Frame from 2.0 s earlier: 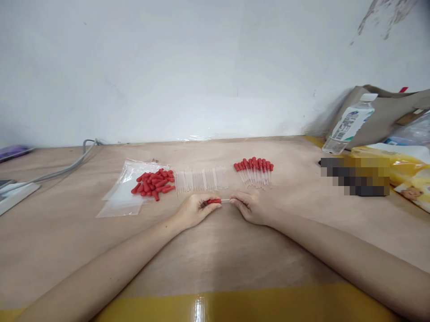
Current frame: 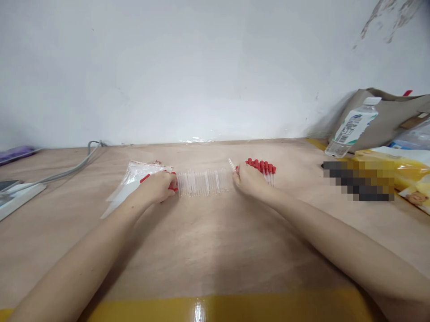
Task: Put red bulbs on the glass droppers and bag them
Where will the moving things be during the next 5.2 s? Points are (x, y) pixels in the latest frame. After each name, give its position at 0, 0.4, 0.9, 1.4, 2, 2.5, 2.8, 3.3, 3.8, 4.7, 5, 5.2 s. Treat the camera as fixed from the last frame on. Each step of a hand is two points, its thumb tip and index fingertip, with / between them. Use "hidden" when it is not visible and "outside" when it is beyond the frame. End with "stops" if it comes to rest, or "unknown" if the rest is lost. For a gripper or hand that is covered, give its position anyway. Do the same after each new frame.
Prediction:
red rubber bulb: hidden (174, 183) (214, 195) (215, 195) (216, 199) (215, 199) (215, 199) (215, 201) (216, 200) hidden hidden hidden
clear glass dropper tube: (233, 167) (232, 189) (231, 193) (229, 197) (229, 198) (229, 198) (230, 198) (229, 200) (229, 201) hidden hidden hidden
left hand: (170, 190)/(171, 191) (172, 189)/(170, 192) (218, 199)/(217, 195) (218, 198)/(219, 196) (220, 202)/(221, 202) (220, 202)/(220, 199) (220, 201)/(222, 200) (221, 204)/(222, 202) (220, 203)/(221, 197) (220, 206)/(221, 207) (219, 205)/(220, 207) (216, 202)/(216, 204)
right hand: (236, 173)/(237, 175) (239, 194)/(236, 192) (239, 197)/(236, 197) (236, 201)/(233, 202) (238, 198)/(235, 201) (236, 199)/(234, 201) (238, 197)/(237, 199) (233, 199)/(233, 203) (234, 201)/(237, 206) (244, 171)/(249, 178) (229, 177)/(232, 179) (228, 177)/(230, 179)

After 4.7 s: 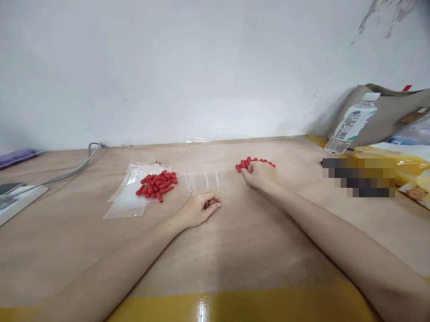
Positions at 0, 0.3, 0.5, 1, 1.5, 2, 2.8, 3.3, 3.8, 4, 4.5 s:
red rubber bulb: hidden hidden hidden hidden (194, 179) (211, 193) (215, 193) (218, 199) (213, 196) (213, 196) (215, 201)
clear glass dropper tube: hidden hidden hidden (225, 178) (234, 179) (230, 191) (226, 195) (227, 198) (227, 196) (227, 196) (228, 199)
left hand: (220, 205)/(221, 206) (219, 204)/(220, 205) (216, 201)/(216, 202) (169, 185)/(167, 186) (193, 180)/(193, 181) (214, 195)/(215, 194) (216, 194)/(218, 194) (218, 200)/(222, 200) (218, 198)/(221, 197) (219, 200)/(221, 198) (220, 203)/(223, 201)
right hand: (243, 169)/(249, 176) (228, 175)/(231, 178) (227, 176)/(230, 178) (226, 175)/(229, 178) (240, 183)/(236, 181) (238, 195)/(235, 194) (233, 199)/(231, 201) (234, 198)/(230, 200) (236, 197)/(234, 198) (235, 198)/(232, 199) (231, 199)/(232, 204)

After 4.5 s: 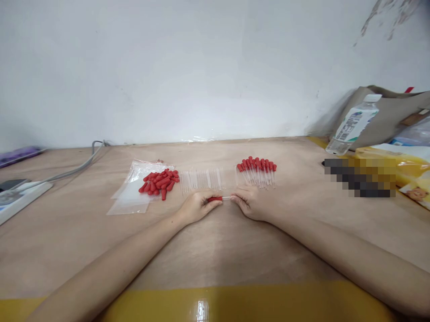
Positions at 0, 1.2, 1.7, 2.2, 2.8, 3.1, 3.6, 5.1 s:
red rubber bulb: hidden hidden hidden hidden (173, 174) (211, 188) (215, 192) (216, 198)
clear glass dropper tube: hidden hidden (235, 179) (238, 188) (235, 193) (232, 191) (228, 192) (230, 198)
left hand: (221, 202)/(225, 199) (220, 206)/(227, 204) (219, 205)/(225, 203) (173, 177)/(169, 178) (175, 174)/(173, 176) (211, 190)/(211, 186) (220, 195)/(221, 192) (221, 201)/(223, 199)
right hand: (232, 197)/(233, 202) (251, 167)/(256, 176) (237, 172)/(241, 179) (246, 192)/(246, 194) (242, 192)/(244, 195) (239, 193)/(234, 191) (233, 195)/(226, 191) (237, 197)/(234, 200)

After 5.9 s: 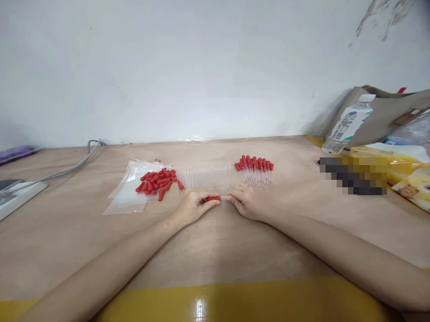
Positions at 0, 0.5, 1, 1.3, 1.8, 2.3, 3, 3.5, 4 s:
red rubber bulb: (214, 199) (244, 163) hidden hidden hidden hidden hidden hidden hidden
clear glass dropper tube: (226, 198) (250, 174) hidden hidden hidden hidden hidden hidden hidden
red rubber bulb: (180, 185) (180, 185) (180, 185) (180, 185) (196, 188) (212, 190) (212, 190) (215, 198) (213, 196)
clear glass dropper tube: hidden hidden hidden (229, 176) (229, 166) (229, 189) (224, 194) (228, 197) (227, 195)
left hand: (219, 202)/(220, 198) (215, 199)/(218, 193) (216, 199)/(218, 200) (215, 198)/(216, 197) (179, 183)/(179, 180) (212, 192)/(214, 191) (216, 193)/(218, 192) (220, 201)/(222, 202) (219, 200)/(220, 198)
right hand: (227, 196)/(229, 201) (246, 171)/(250, 179) (239, 169)/(246, 174) (230, 171)/(234, 175) (233, 170)/(234, 172) (238, 194)/(232, 192) (230, 199)/(228, 200) (233, 197)/(230, 200) (236, 195)/(233, 197)

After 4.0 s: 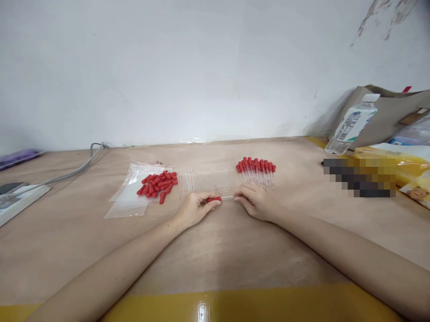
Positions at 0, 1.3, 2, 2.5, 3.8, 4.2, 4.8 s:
red rubber bulb: (214, 199) (233, 167) stops
clear glass dropper tube: (229, 198) (238, 177) hidden hidden (241, 177) stops
red rubber bulb: hidden hidden hidden (180, 177) (215, 190) (216, 192) (218, 196)
clear glass dropper tube: hidden hidden (227, 181) (227, 177) (232, 188) (232, 189) (228, 196)
left hand: (220, 203)/(221, 201) (218, 202)/(219, 204) (218, 202)/(220, 203) (187, 176)/(187, 178) (219, 195)/(212, 194) (220, 197)/(221, 191) (221, 197)/(224, 199)
right hand: (238, 198)/(235, 200) (236, 170)/(241, 174) (231, 173)/(233, 174) (229, 174)/(233, 177) (238, 193)/(234, 192) (237, 193)/(233, 192) (234, 198)/(233, 202)

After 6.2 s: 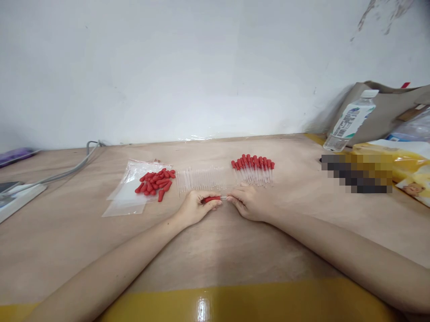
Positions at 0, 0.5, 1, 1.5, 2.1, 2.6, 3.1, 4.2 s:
red rubber bulb: (214, 199) (238, 164) hidden hidden hidden hidden hidden hidden
clear glass dropper tube: (226, 198) (245, 176) hidden hidden hidden hidden hidden hidden
red rubber bulb: hidden hidden hidden hidden hidden (180, 177) (213, 191) (217, 200)
clear glass dropper tube: hidden hidden hidden (225, 179) (230, 177) (234, 182) (228, 190) (229, 199)
left hand: (222, 201)/(223, 199) (220, 200)/(222, 192) (221, 203)/(223, 201) (220, 199)/(222, 201) (166, 186)/(166, 185) (183, 189)/(189, 181) (219, 195)/(210, 192) (224, 203)/(224, 202)
right hand: (229, 197)/(228, 202) (243, 176)/(247, 183) (236, 168)/(242, 173) (227, 174)/(229, 176) (235, 180)/(236, 181) (240, 188)/(235, 184) (235, 195)/(230, 192) (235, 199)/(228, 199)

